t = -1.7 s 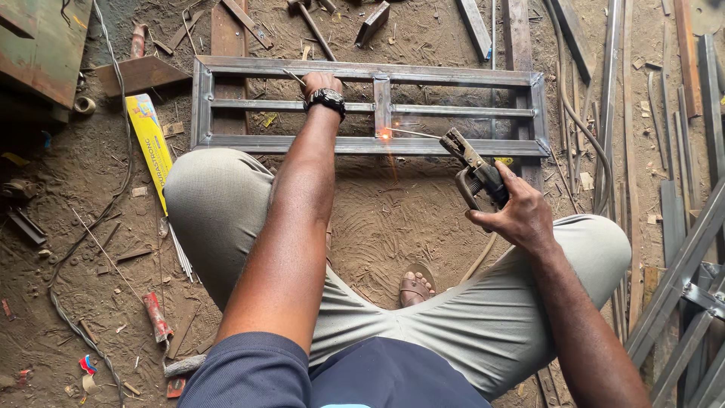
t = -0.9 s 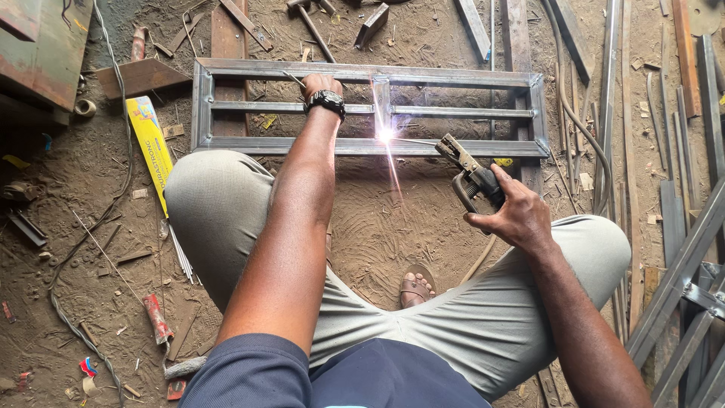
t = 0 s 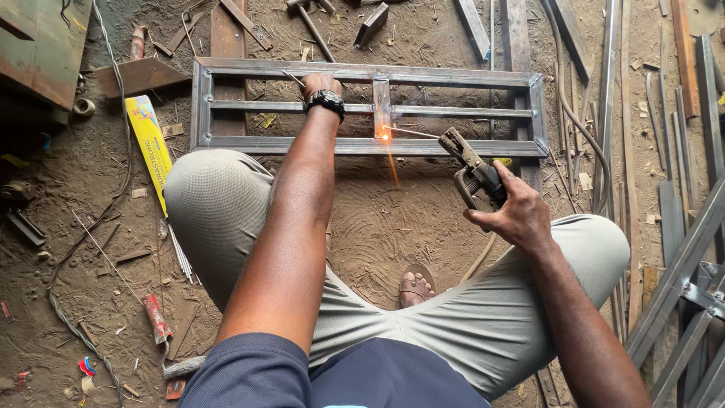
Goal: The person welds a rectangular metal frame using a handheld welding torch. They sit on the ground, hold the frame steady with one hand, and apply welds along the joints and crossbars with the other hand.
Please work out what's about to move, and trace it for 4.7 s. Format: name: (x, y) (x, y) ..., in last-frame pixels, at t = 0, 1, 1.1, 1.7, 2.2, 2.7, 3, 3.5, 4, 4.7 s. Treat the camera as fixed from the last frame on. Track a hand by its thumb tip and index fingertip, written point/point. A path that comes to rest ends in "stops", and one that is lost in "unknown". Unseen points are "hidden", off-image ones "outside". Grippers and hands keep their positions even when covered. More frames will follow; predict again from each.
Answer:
welding torch (electrode holder): (476, 169) (452, 189) (443, 198) (445, 196) (460, 175) (466, 172) stops
left hand: (332, 94)/(321, 91) (333, 91)/(323, 89) (332, 92)/(321, 89) (330, 92)/(321, 85) (326, 96)/(318, 86) (331, 91)/(322, 85) (332, 89)/(322, 82) (334, 82)/(328, 78) (333, 82)/(325, 78) (332, 91)/(322, 83)
right hand: (466, 215)/(500, 163) (465, 227)/(476, 174) (463, 230)/(468, 178) (466, 219)/(471, 176) (464, 216)/(488, 162) (463, 219)/(487, 164) (462, 220)/(485, 164) (461, 221)/(484, 164) (461, 220)/(484, 164) (463, 215)/(485, 161)

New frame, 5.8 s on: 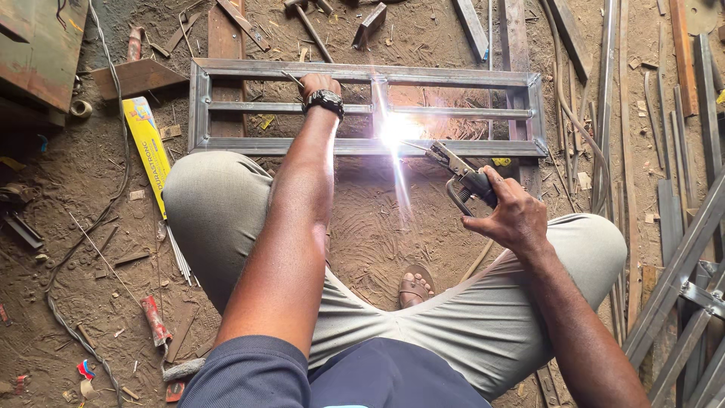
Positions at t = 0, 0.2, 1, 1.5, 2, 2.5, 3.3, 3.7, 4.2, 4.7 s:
welding torch (electrode holder): (466, 175) (467, 174) (503, 92) (393, 29) (307, 51) (268, 61) (264, 15) (266, 45) (249, 51) (254, 52)
bunch of spare welding rods: (299, 83) (299, 82) (279, 86) (254, 40) outside (94, 42) (100, 63) (59, 96) (69, 124) (73, 116)
left hand: (334, 90)/(325, 84) (332, 91)/(324, 85) (303, 60)/(304, 65) (261, 14)/(262, 23) outside (117, 46)/(109, 44) (112, 61)/(113, 62) (75, 93)/(83, 92) (95, 112)/(88, 106) (92, 109)/(101, 103)
right hand: (463, 224)/(487, 168) (465, 221)/(488, 167) (481, 145)/(537, 89) (389, 93)/(414, 36) (307, 97)/(326, 54) (267, 105)/(288, 68) (276, 74)/(301, 27) (270, 92)/(281, 48) (261, 95)/(268, 50) (262, 96)/(269, 52)

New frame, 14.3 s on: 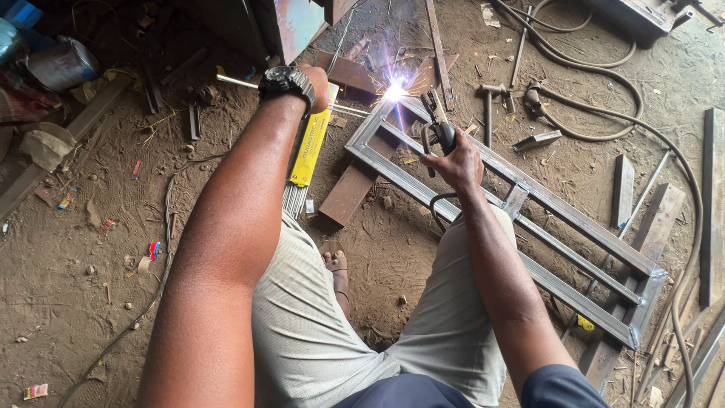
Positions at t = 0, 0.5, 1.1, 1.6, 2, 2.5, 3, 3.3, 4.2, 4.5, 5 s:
welding torch (electrode holder): (439, 125) (439, 126) (440, 125) (441, 124) (439, 126) (439, 126) (439, 127) (443, 123) (429, 150) stops
right hand: (423, 159)/(456, 128) (424, 162)/(454, 130) (426, 160)/(452, 131) (425, 160)/(457, 129) (424, 161)/(452, 131) (423, 163)/(456, 129) (423, 162)/(456, 130) (427, 159)/(457, 129) (419, 191)/(449, 147) stops

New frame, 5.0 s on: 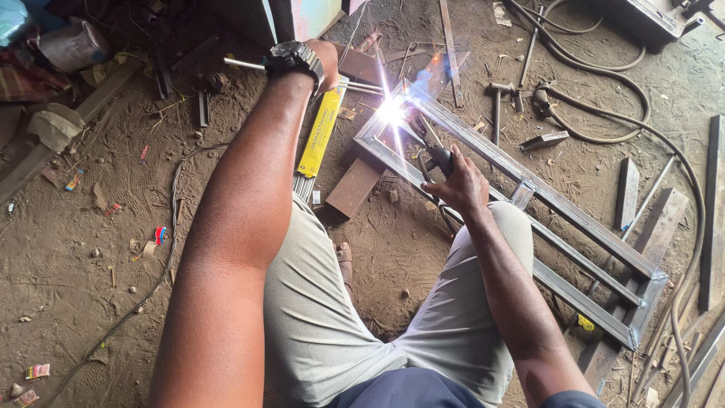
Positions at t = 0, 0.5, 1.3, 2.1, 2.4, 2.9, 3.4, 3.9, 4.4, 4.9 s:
welding torch (electrode holder): (435, 146) (434, 147) (433, 148) (434, 147) (434, 147) (437, 149) (439, 150) (415, 168) stops
left hand: (325, 80)/(323, 73) (324, 80)/(323, 73) (327, 82)/(322, 75) (326, 80)/(322, 74) (326, 80)/(322, 75) (328, 81)/(324, 75) (322, 80)/(318, 75) (321, 81)/(332, 87) stops
right hand: (425, 190)/(456, 145) (424, 189)/(454, 144) (422, 190)/(453, 145) (424, 187)/(454, 146) (424, 187)/(454, 146) (426, 187)/(454, 149) (428, 192)/(460, 153) (413, 208)/(434, 162) stops

